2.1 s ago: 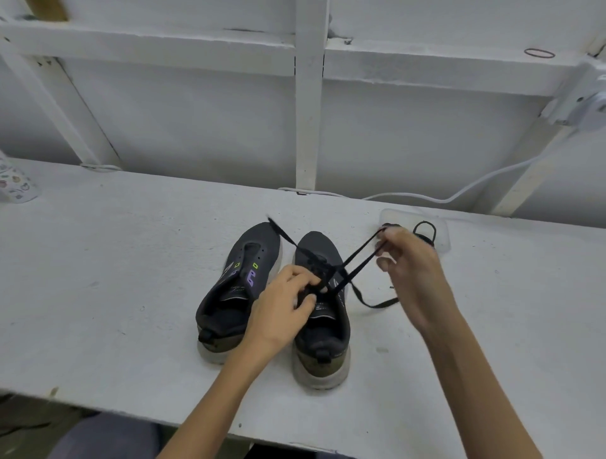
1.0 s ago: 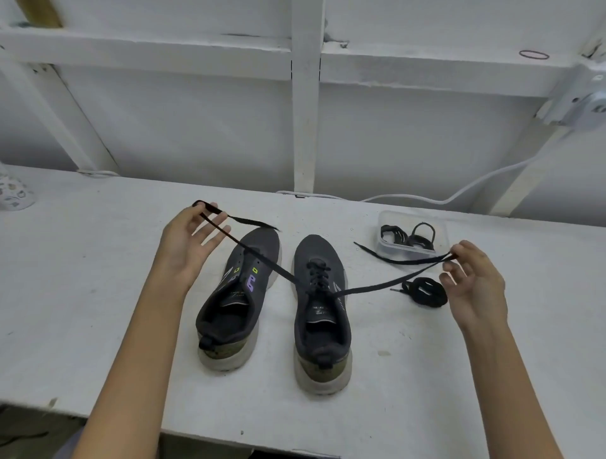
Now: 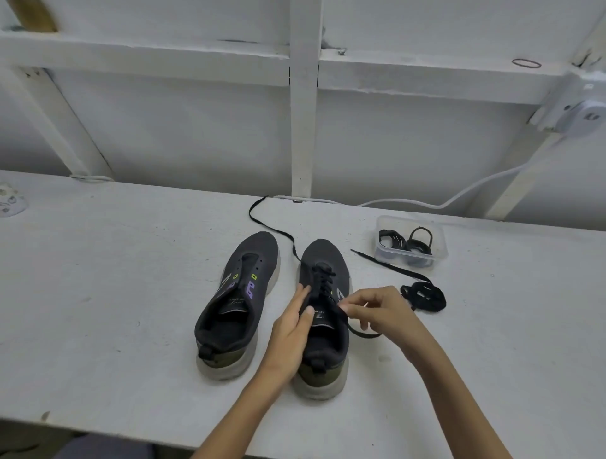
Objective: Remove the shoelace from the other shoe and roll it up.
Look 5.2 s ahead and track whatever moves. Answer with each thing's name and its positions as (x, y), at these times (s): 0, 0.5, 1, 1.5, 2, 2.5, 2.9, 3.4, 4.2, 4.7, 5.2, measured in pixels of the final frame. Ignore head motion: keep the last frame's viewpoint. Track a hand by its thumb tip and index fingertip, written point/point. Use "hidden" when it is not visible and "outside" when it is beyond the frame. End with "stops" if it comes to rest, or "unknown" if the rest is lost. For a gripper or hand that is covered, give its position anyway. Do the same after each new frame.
black flat shoelace: (331, 289) (329, 285) (329, 288) (330, 283) (336, 283) (338, 289) (332, 292) (332, 292) (337, 284) (344, 290) (345, 291)
left hand: (314, 304)/(309, 282) (310, 312)/(310, 283) (314, 312)/(310, 281) (315, 313)/(310, 282) (313, 314)/(309, 284) (312, 314)/(307, 283) (311, 315)/(308, 284) (311, 315)/(306, 283) (314, 315)/(310, 282) (313, 314)/(315, 283) (328, 314)/(326, 297)
right hand: (340, 306)/(338, 308) (334, 284)/(334, 291) (336, 292)/(338, 301) (339, 287)/(347, 299) (349, 280)/(356, 294) (349, 282)/(355, 293) (334, 296)/(339, 306) (333, 296)/(340, 311) (357, 270)/(355, 285) (339, 296)/(341, 310) (342, 298)/(346, 315)

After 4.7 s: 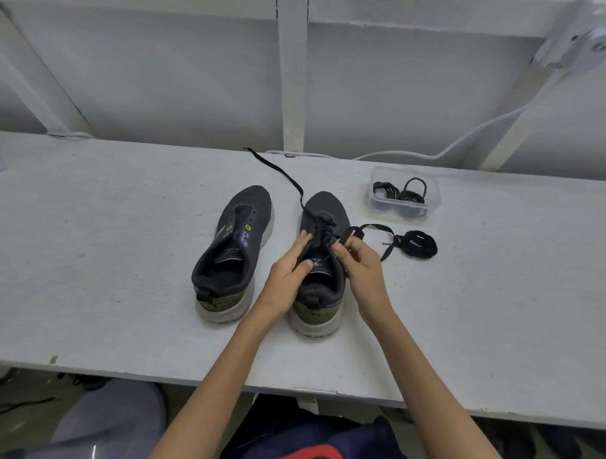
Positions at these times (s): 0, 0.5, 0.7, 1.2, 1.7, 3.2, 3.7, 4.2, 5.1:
black flat shoelace: (338, 237) (340, 237) (340, 237) (342, 240) (338, 237) (325, 230) (322, 230) (319, 228) (313, 226)
left hand: (308, 262)/(309, 233) (323, 259)/(321, 242) (329, 260)/(322, 251) (331, 250)/(321, 257) (333, 249)/(329, 249) (308, 231)/(306, 235) (310, 239)/(309, 247) (299, 228)/(304, 241) (271, 199)/(280, 208)
right hand: (333, 241)/(335, 257) (336, 244)/(340, 260) (338, 244)/(336, 252) (340, 249)/(335, 250) (340, 241)/(340, 255) (328, 248)/(330, 233) (324, 250)/(325, 234) stops

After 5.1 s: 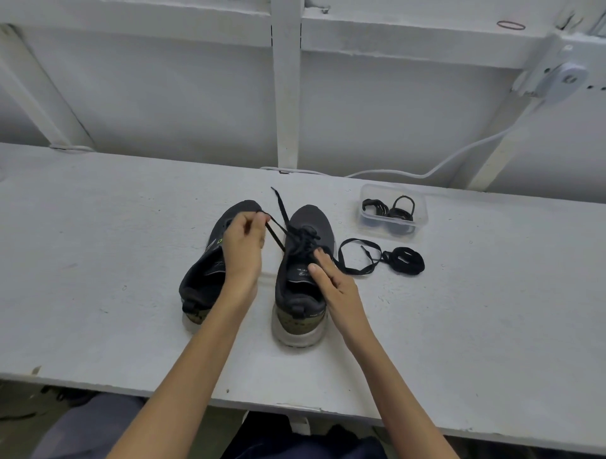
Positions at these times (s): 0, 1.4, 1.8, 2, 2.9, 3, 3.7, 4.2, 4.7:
black flat shoelace: (301, 240) (313, 245) (308, 246) (312, 248) (310, 243) (309, 243) (316, 243) (302, 240) (303, 240)
dark grey sneaker with white logo: (304, 275) (315, 279) stops
left hand: (261, 214)/(269, 222) (292, 241)/(297, 251) (263, 215)/(270, 226) (293, 237)/(292, 254) (260, 203)/(270, 215) (249, 196)/(262, 207) (301, 247)/(307, 254) (296, 249)/(299, 264) (295, 250)/(299, 262)
right hand: (308, 267)/(312, 249) (318, 259)/(320, 246) (320, 264)/(323, 249) (320, 263)/(323, 248) (320, 264)/(323, 249) (320, 264)/(323, 250) (313, 264)/(330, 248) (302, 264)/(302, 249) (297, 267)/(301, 253)

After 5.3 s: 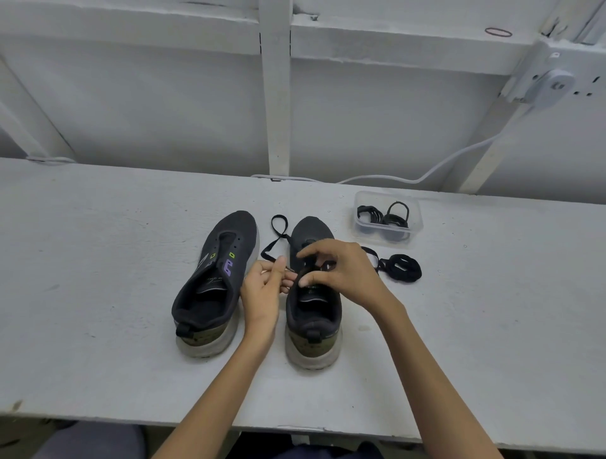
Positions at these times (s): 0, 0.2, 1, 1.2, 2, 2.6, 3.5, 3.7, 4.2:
black flat shoelace: (296, 251) (314, 253) (312, 255) (315, 258) (325, 256) (326, 259) (334, 260) (342, 263) (347, 264)
left hand: (281, 258)/(283, 271) (274, 252)/(282, 270) (310, 291)/(304, 257) (309, 292)/(303, 257) stops
right hand: (297, 280)/(298, 259) (336, 261)/(337, 262) (323, 252)/(322, 258) (323, 269)/(325, 277) (346, 238)/(347, 249) (321, 266)/(330, 280) (326, 257)/(331, 271) (350, 239)/(356, 253) (361, 234)/(367, 247)

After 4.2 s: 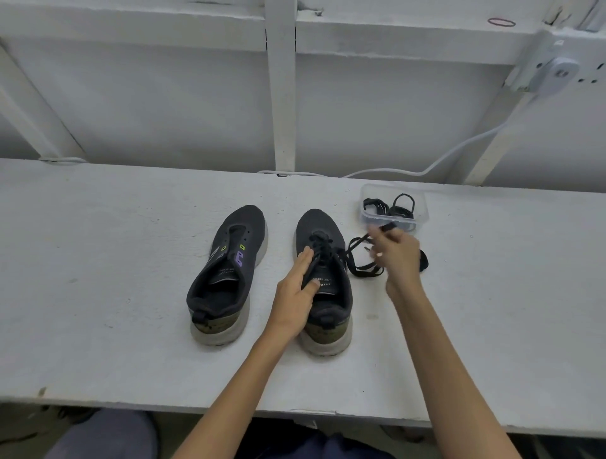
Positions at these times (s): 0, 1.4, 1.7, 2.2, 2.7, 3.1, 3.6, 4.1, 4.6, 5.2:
left hand: (314, 282)/(310, 248) (330, 261)/(327, 255) (330, 265)/(328, 261) (323, 256)/(324, 262) (325, 257)/(324, 266) (330, 260)/(332, 256) (335, 258)/(334, 254) (332, 252)/(331, 256) stops
right hand: (368, 225)/(374, 237) (340, 255)/(337, 259) (339, 255)/(336, 253) (336, 256)/(333, 262) (337, 252)/(339, 266) (340, 248)/(345, 262) (341, 243)/(343, 262) (339, 257)/(334, 258) (344, 252)/(339, 263) (353, 250)/(347, 260)

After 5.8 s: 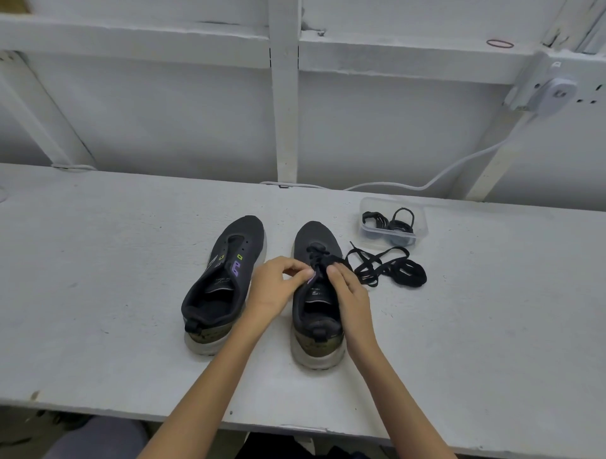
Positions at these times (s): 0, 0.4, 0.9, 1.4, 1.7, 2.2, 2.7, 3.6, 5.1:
black flat shoelace: (350, 262) (352, 264) (351, 263) (349, 264) (341, 264) (332, 262) (333, 259) (328, 260) (326, 259)
left hand: (310, 269)/(311, 269) (302, 248)/(298, 253) (310, 259)/(306, 266) (307, 263)/(305, 271) (282, 235)/(288, 243) (271, 225)/(274, 232) (272, 222)/(273, 236) (275, 231)/(284, 241) (307, 259)/(306, 265)
right hand: (327, 268)/(320, 267) (322, 267)/(321, 281) (322, 272)/(319, 280) (321, 274)/(321, 284) (322, 275)/(323, 287) (322, 274)/(322, 287) (323, 274)/(323, 286) (322, 273)/(326, 289) (314, 274)/(314, 276)

